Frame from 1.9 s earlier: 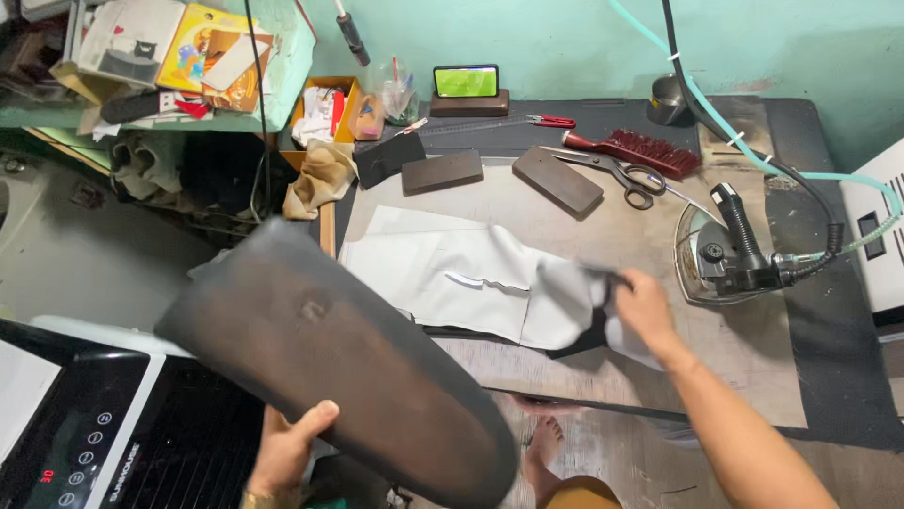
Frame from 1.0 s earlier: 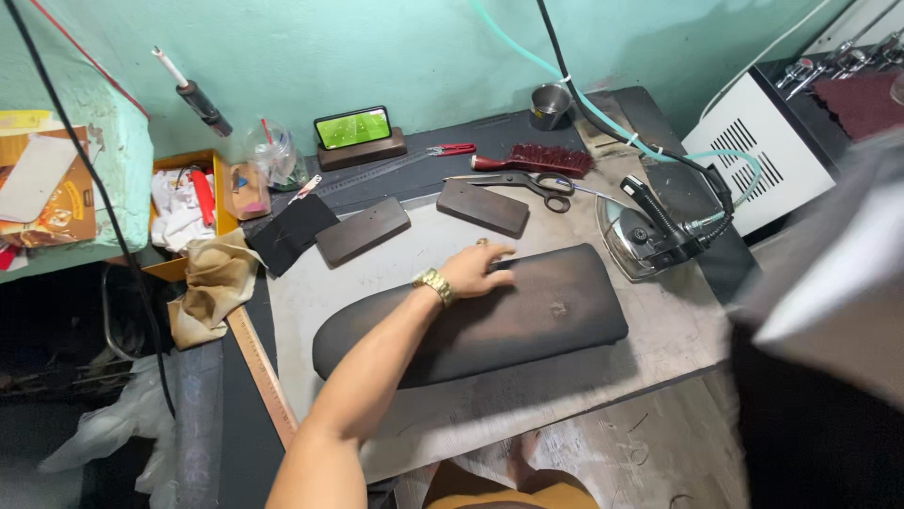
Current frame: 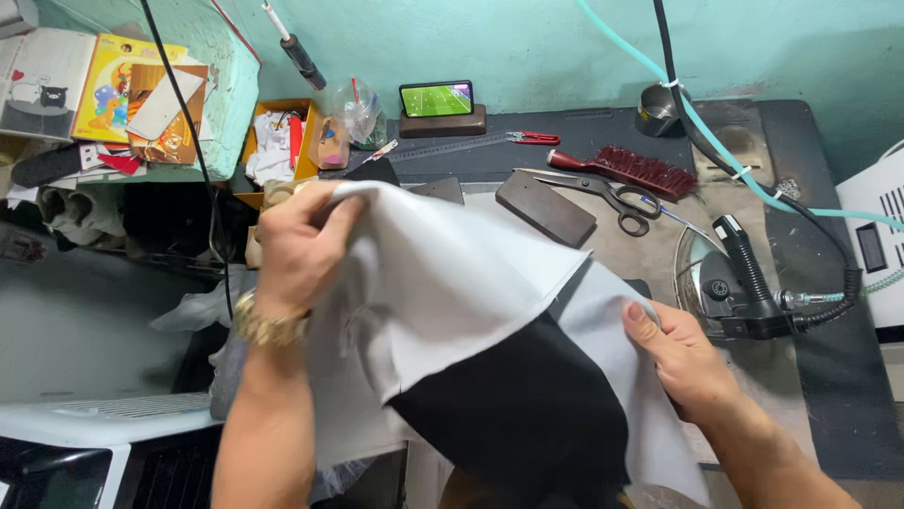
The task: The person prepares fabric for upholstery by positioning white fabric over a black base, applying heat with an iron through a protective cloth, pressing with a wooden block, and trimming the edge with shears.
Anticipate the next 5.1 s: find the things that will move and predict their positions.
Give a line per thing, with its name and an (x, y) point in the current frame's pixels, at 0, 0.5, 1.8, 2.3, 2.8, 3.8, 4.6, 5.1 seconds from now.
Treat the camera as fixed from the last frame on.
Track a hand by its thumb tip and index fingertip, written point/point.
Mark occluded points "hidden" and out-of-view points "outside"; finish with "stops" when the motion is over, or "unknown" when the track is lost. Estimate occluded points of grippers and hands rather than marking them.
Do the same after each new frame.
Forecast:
left hand: (359, 223)/(361, 219) (383, 321)/(378, 302) (397, 494)/(399, 488) unknown
right hand: (622, 318)/(592, 333) (641, 342)/(647, 325) (572, 318)/(593, 301) (650, 315)/(657, 301) (649, 322)/(658, 316) (553, 328)/(567, 305) (553, 343)/(569, 307) (534, 359)/(551, 308)

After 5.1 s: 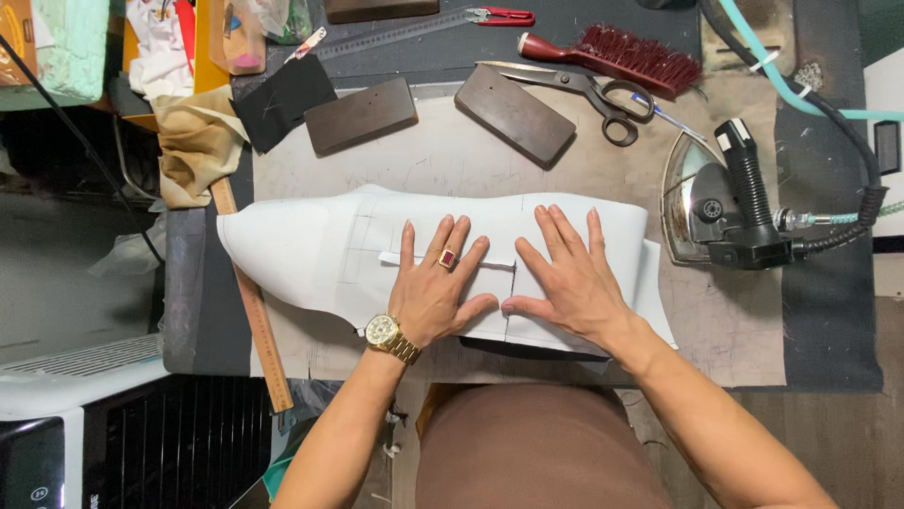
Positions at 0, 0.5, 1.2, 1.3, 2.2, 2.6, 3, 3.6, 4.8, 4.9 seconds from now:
steam iron: (725, 209) (725, 209) (725, 209) (725, 209) (725, 209) (734, 202) (669, 267) (576, 289) (536, 272) (527, 274)
left hand: (497, 296)/(487, 237) (497, 283)/(501, 256) (484, 267)/(490, 263) (483, 268)/(492, 263) (485, 274)/(494, 266) (472, 277)/(496, 270) (464, 281)/(493, 268) (462, 277)/(486, 261) unknown
right hand: (499, 300)/(518, 240) (512, 264)/(508, 255) (503, 256)/(509, 243) (502, 257)/(509, 241) (604, 213)/(624, 190) (732, 190)/(758, 166) (694, 247)/(711, 238) (563, 300)/(604, 279) (640, 309)/(560, 264) (542, 322)/(528, 252)

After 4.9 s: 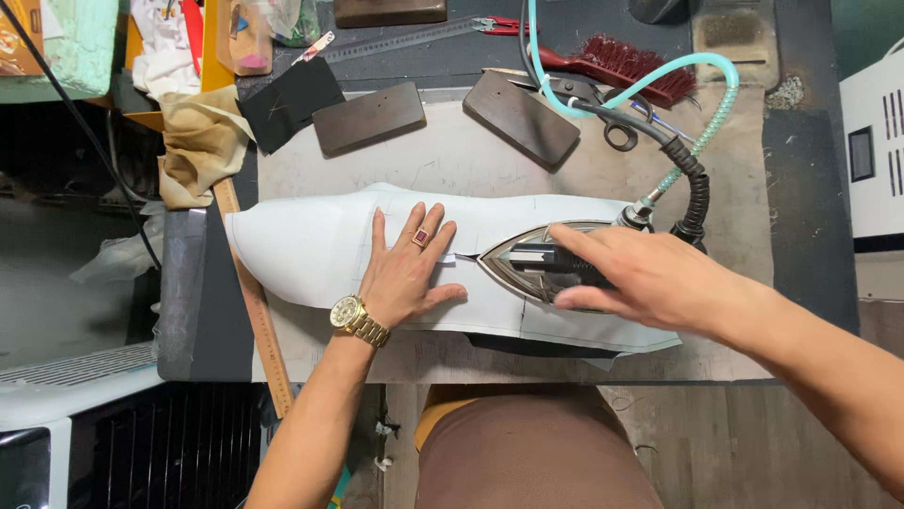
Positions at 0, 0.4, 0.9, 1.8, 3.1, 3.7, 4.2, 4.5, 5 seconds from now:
steam iron: (558, 263) (534, 260) (520, 249) (523, 245) (733, 232) (738, 222) stops
dark wooden block: (369, 117) (369, 117) (369, 117) (421, 203) (543, 269) (521, 262) (554, 135) (556, 113) (556, 113)
scorched beige pressing cloth: (203, 144) (203, 144) (203, 144) (203, 144) (203, 144) (226, 144) (139, 130) (281, 161) (659, 267)
right hand: (568, 312)/(553, 244) (515, 271)/(536, 246) (507, 268)/(530, 246) (509, 276)/(541, 254) (747, 214)/(773, 193) (494, 299)/(494, 257) (536, 175)/(552, 143) (483, 139)/(494, 93) (726, 185)/(716, 176)

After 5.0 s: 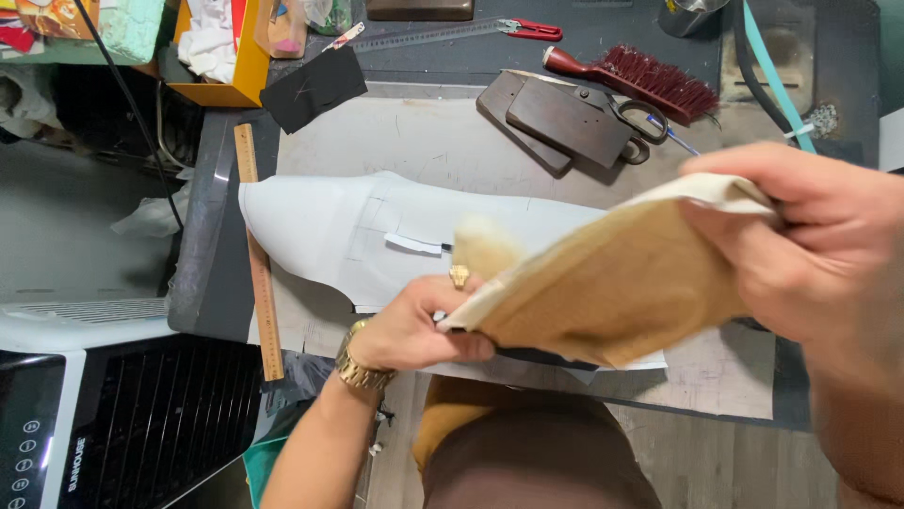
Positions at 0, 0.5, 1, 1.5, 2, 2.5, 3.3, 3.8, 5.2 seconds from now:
white and black fabric panel: (431, 247) (431, 247) (431, 247) (431, 247) (431, 247) (341, 231) (353, 233) stops
steam iron: (737, 250) (737, 250) (737, 250) (737, 250) (769, 264) (512, 268) (503, 264) stops
scorched beige pressing cloth: (607, 276) (561, 315) (533, 273) (546, 280) (539, 287) stops
left hand: (493, 347)/(447, 341) (475, 376)/(479, 385) (455, 352)/(453, 365) (448, 353)/(454, 362) (364, 303)/(364, 296) (404, 235)/(411, 223) (409, 248)/(418, 250) (412, 255)/(425, 244) (405, 254)/(421, 250)
right hand: (675, 201)/(670, 191) (550, 186)/(560, 179) (530, 296)/(545, 253) (722, 285)/(765, 259) (780, 212)/(786, 230) (508, 272)/(542, 260) (487, 276)/(523, 249) (487, 279)/(517, 247) (487, 280)/(527, 261)

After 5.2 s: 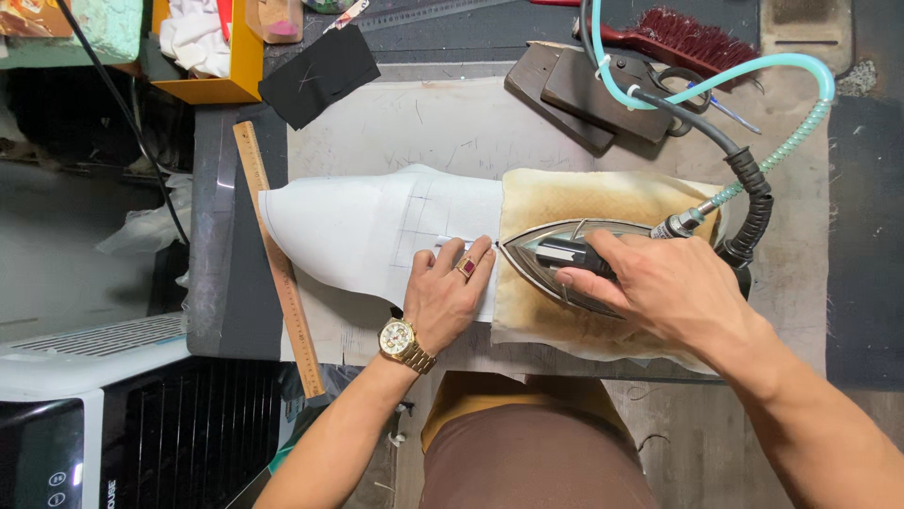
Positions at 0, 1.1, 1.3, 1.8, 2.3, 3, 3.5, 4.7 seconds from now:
steam iron: (586, 263) (579, 259) (576, 259) (576, 258) (574, 259) (560, 259) (558, 256) (547, 257)
left hand: (470, 261)/(486, 253) (483, 272)/(490, 253) (484, 272)/(492, 254) (483, 264)/(484, 248) (479, 271)/(482, 251) (473, 268)/(475, 250) (455, 266)/(467, 252) (449, 238)/(451, 228)
right hand: (569, 282)/(605, 256) (550, 255)/(601, 253) (549, 255)/(601, 255) (553, 257)/(602, 255) (551, 259)/(602, 256) (532, 262)/(584, 256) (530, 258)/(583, 253) (516, 256)/(571, 255)

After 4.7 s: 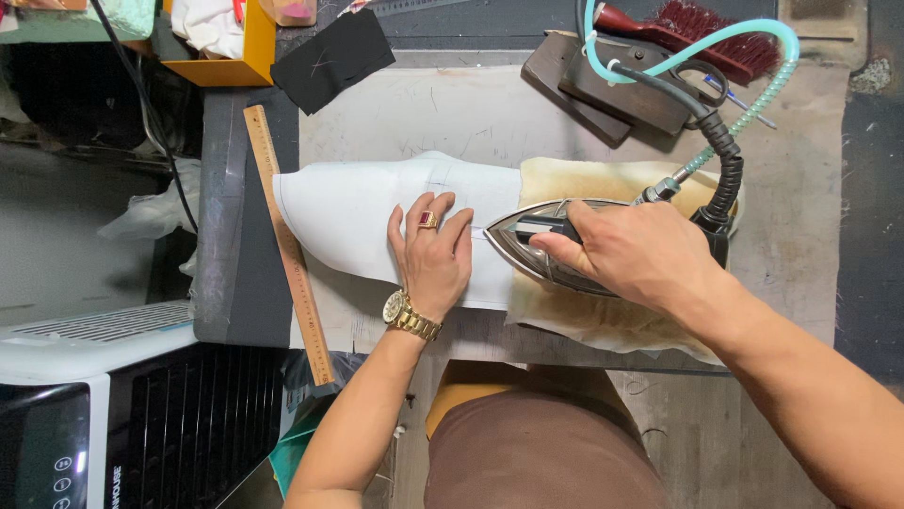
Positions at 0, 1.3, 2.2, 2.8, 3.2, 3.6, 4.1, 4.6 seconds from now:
white and black fabric panel: (403, 223) (402, 224) (413, 236) (401, 237) (394, 233) (410, 235) (429, 234) (414, 231)
steam iron: (572, 243) (557, 241) (528, 242) (485, 238) (481, 236) (587, 246) (633, 252) (610, 246)
left hand: (467, 226)/(469, 216) (456, 223)/(457, 209) (390, 228)/(387, 194) (378, 223)/(373, 191) (368, 220)/(358, 185) (371, 223)/(359, 185) (406, 217)/(398, 183) (471, 239)/(463, 195)
right hand: (541, 242)/(594, 243) (528, 238)/(585, 239) (561, 307)/(555, 241) (452, 229)/(505, 221) (451, 238)/(499, 224) (584, 254)/(638, 238) (633, 262)/(653, 230) (702, 274)/(643, 265)

